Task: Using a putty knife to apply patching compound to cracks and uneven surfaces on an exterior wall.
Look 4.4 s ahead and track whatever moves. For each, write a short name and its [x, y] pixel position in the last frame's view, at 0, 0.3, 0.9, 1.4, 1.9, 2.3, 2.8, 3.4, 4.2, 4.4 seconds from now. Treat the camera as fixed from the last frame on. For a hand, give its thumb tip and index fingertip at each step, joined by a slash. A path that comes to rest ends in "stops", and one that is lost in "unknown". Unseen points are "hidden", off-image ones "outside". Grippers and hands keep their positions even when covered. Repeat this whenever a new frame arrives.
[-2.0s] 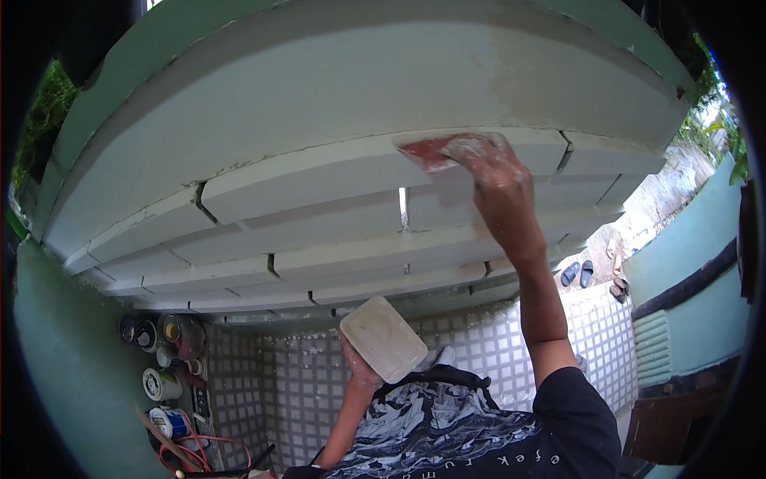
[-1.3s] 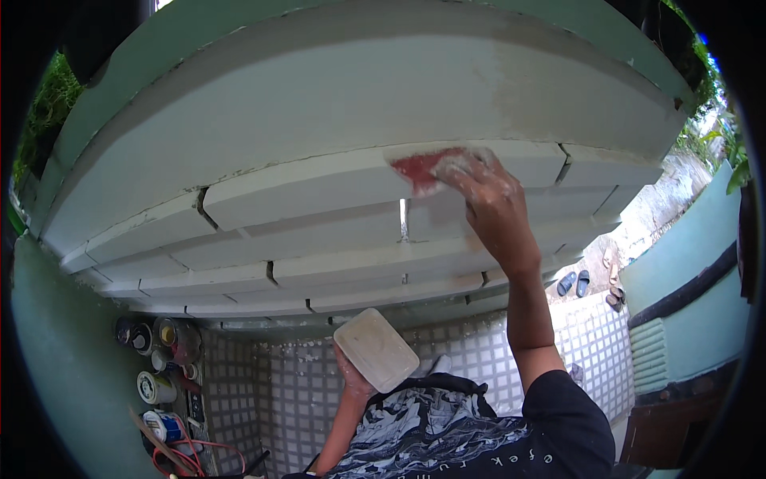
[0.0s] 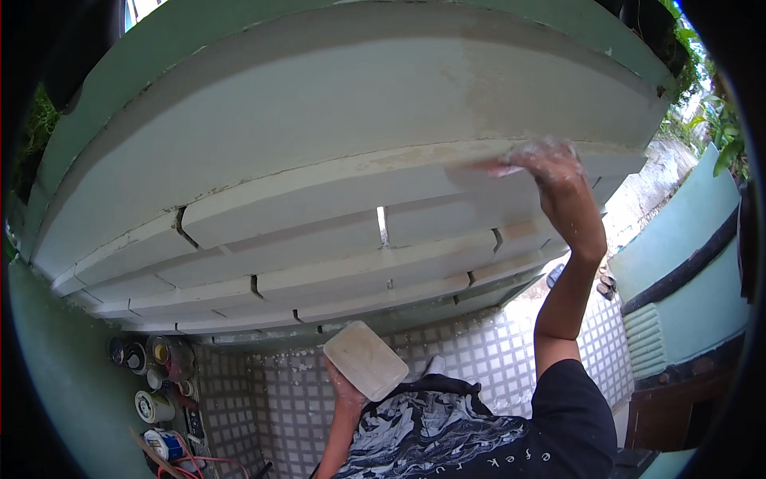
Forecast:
red putty knife: [503, 169] [515, 169] [450, 180] [423, 154] [384, 160] [371, 174] [435, 162] [461, 179] [501, 139] [504, 165]
left hand: [323, 352]/[350, 333] [323, 353]/[350, 333] [327, 349]/[353, 332] [319, 354]/[347, 336] [315, 370]/[340, 352] [319, 357]/[342, 338] unknown
right hand: [535, 168]/[506, 156] [549, 171]/[523, 156] [486, 200]/[457, 185] [463, 162]/[426, 150] [429, 152]/[393, 140] [425, 170]/[385, 159] [480, 163]/[450, 153] [504, 172]/[474, 164] [528, 153]/[502, 138] [544, 166]/[520, 148]

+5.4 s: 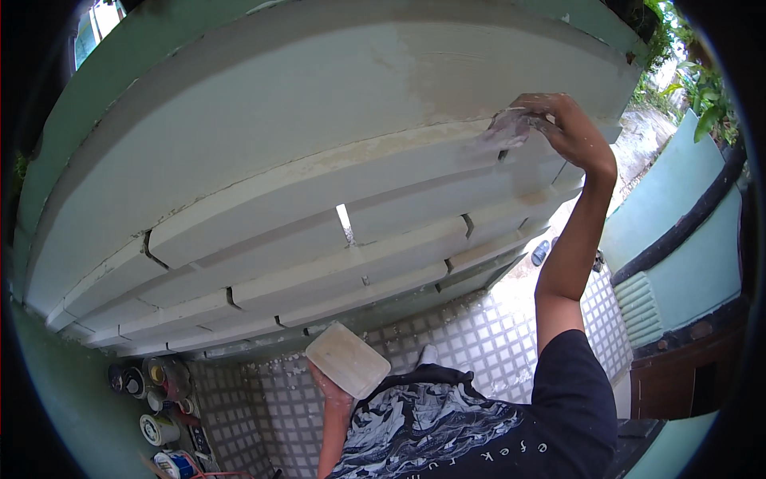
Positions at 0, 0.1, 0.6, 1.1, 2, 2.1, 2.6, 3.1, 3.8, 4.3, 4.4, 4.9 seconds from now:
red putty knife: [507, 129] [494, 107] [427, 148] [419, 193] [387, 207] [414, 180] [326, 162] [308, 183] [356, 358] [388, 365] [401, 360] [476, 309]
rectangular plastic tub of patching compound: [347, 360] [348, 361] [350, 363] [345, 365] [343, 375] [341, 374] [336, 374] [333, 376] [347, 363] [383, 358] [386, 359] [430, 350]
left hand: [306, 358]/[329, 337] [305, 356]/[328, 335] [305, 358]/[326, 337] [304, 363]/[327, 342] [302, 373]/[325, 351] [301, 373]/[324, 352] [295, 374]/[316, 351] [293, 376]/[313, 354] [311, 358]/[332, 339] [353, 347]/[381, 333] [353, 347]/[382, 333] [391, 348]/[410, 328]
right hand: [535, 121]/[515, 103] [529, 110]/[509, 91] [481, 137]/[453, 124] [447, 213]/[418, 194] [387, 232]/[387, 213] [415, 209]/[418, 189] [389, 171]/[343, 152] [375, 170]/[331, 165] [365, 374]/[361, 338] [392, 381]/[396, 356] [405, 377]/[413, 352] [488, 322]/[495, 301]

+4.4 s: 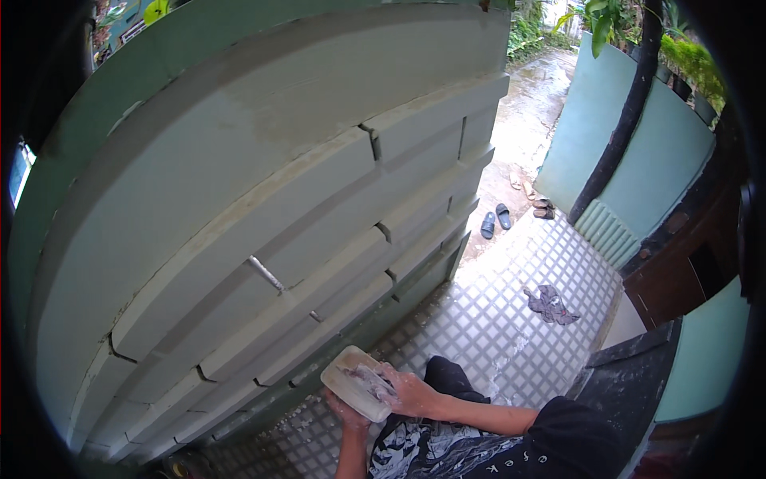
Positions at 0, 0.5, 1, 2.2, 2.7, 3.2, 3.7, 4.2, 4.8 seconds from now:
red putty knife: [367, 381] [416, 309] [419, 192] [410, 213] [430, 227] [397, 180] [393, 170] [403, 177] [423, 285]
rectangular plastic tub of patching compound: [360, 383] [397, 361] [421, 349] [382, 331] [410, 305] [407, 328] [396, 335] [397, 336] [402, 307]
left hand: [325, 383]/[348, 361] [358, 372]/[371, 348] [387, 364]/[396, 336] [342, 332]/[365, 313] [371, 307]/[394, 287] [370, 335]/[387, 311] [358, 342]/[377, 318] [359, 342]/[380, 316] [361, 312]/[382, 290]
right hand: [378, 394]/[376, 369] [434, 317]/[433, 294] [430, 211]/[431, 187] [422, 223]/[427, 211] [442, 240]/[449, 224] [400, 200]/[412, 183] [392, 191]/[413, 173] [410, 201]/[424, 187] [437, 295]/[431, 269]

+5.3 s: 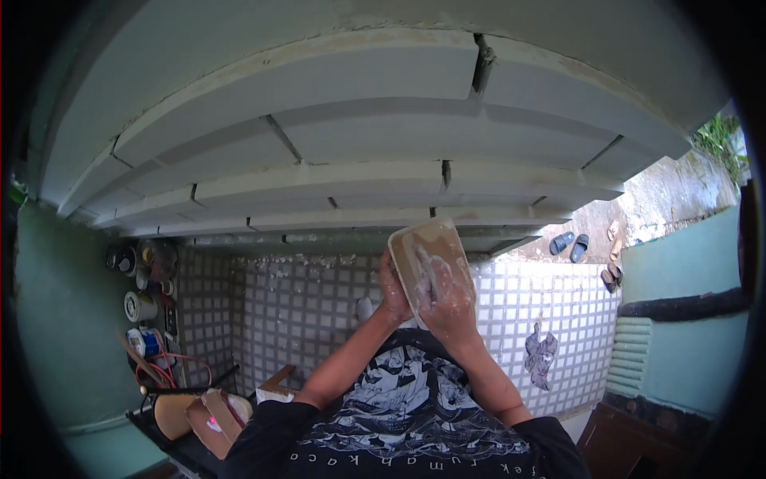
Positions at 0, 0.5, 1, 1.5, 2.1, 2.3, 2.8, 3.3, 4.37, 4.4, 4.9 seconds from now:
red putty knife: [431, 274] [439, 270] [422, 279] [425, 277] [457, 256] [457, 255] [479, 254] [540, 112] outside outside outside
rectangular plastic tub of patching compound: [431, 266] [428, 274] [418, 273] [400, 272] [374, 284] [369, 291] [368, 302] [368, 312] [279, 295] [278, 295] [272, 292]
left hand: [383, 248]/[420, 240] [377, 255]/[424, 245] [369, 260]/[402, 247] [356, 254]/[394, 243] [331, 275]/[363, 260] [324, 286]/[355, 266] unknown
right hand: [423, 285]/[431, 262] [448, 276]/[453, 251] [423, 295]/[424, 270] [431, 282]/[439, 266] [473, 274]/[473, 244] [470, 265]/[475, 238] [493, 262]/[490, 243] [559, 134]/[572, 103] outside outside [274, 5]/outside

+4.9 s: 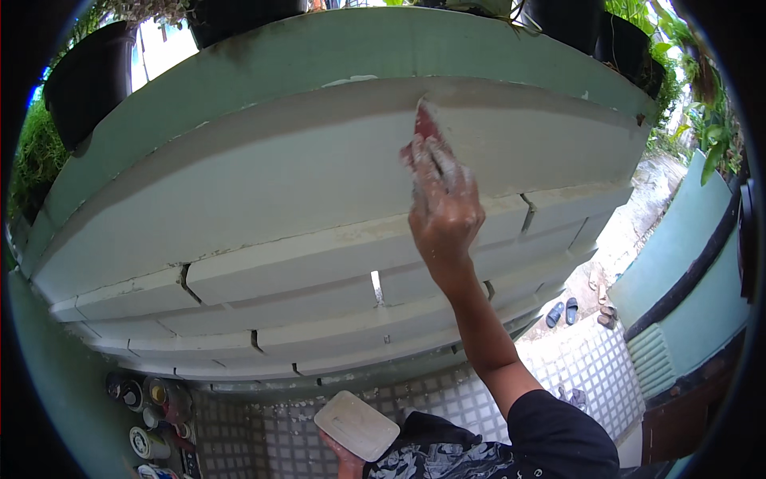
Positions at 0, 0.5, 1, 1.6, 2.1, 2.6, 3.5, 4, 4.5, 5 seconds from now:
red putty knife: [424, 139] [420, 178] [406, 187] [424, 181] [457, 129] [448, 129] [494, 144] [502, 133] [473, 139] [491, 177]
rectangular plastic tub of patching compound: [357, 425] [352, 402] [361, 386] [347, 389] [334, 389] stops
left hand: [315, 429]/[336, 405] [314, 401]/[337, 381] [322, 379]/[347, 364] [309, 372]/[342, 364] [301, 369]/[335, 363] [299, 369]/[330, 364] stops
right hand: [428, 183]/[420, 144] [424, 214]/[428, 181] [402, 220]/[399, 191] [415, 212]/[419, 187] [457, 179]/[459, 147] [457, 173]/[444, 141] [505, 170]/[512, 144] [495, 151]/[515, 127] [471, 163]/[484, 135] [484, 199]/[504, 185]

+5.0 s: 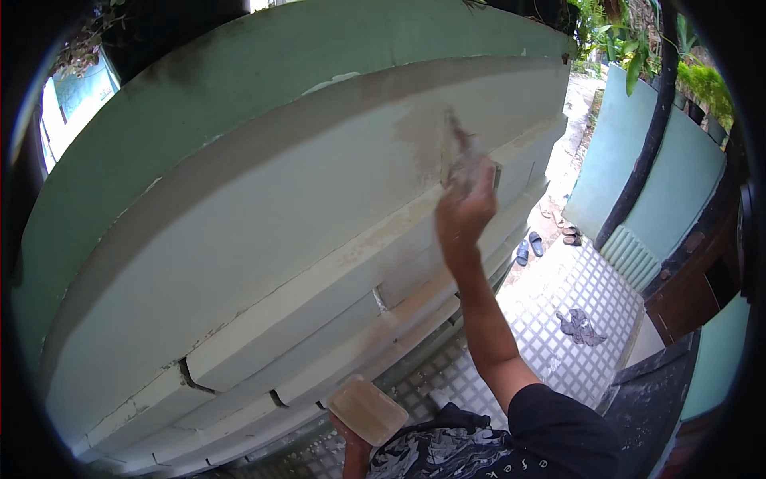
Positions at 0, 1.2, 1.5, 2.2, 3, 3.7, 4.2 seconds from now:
red putty knife: [458, 150] [332, 199] [398, 127] [353, 167] [479, 126] [425, 138] [486, 109]
right hand: [459, 172]/[473, 153] [360, 227]/[342, 211] [402, 172]/[389, 132] [377, 215]/[359, 186] [473, 161]/[486, 131] [433, 183]/[435, 153] [490, 137]/[500, 108]

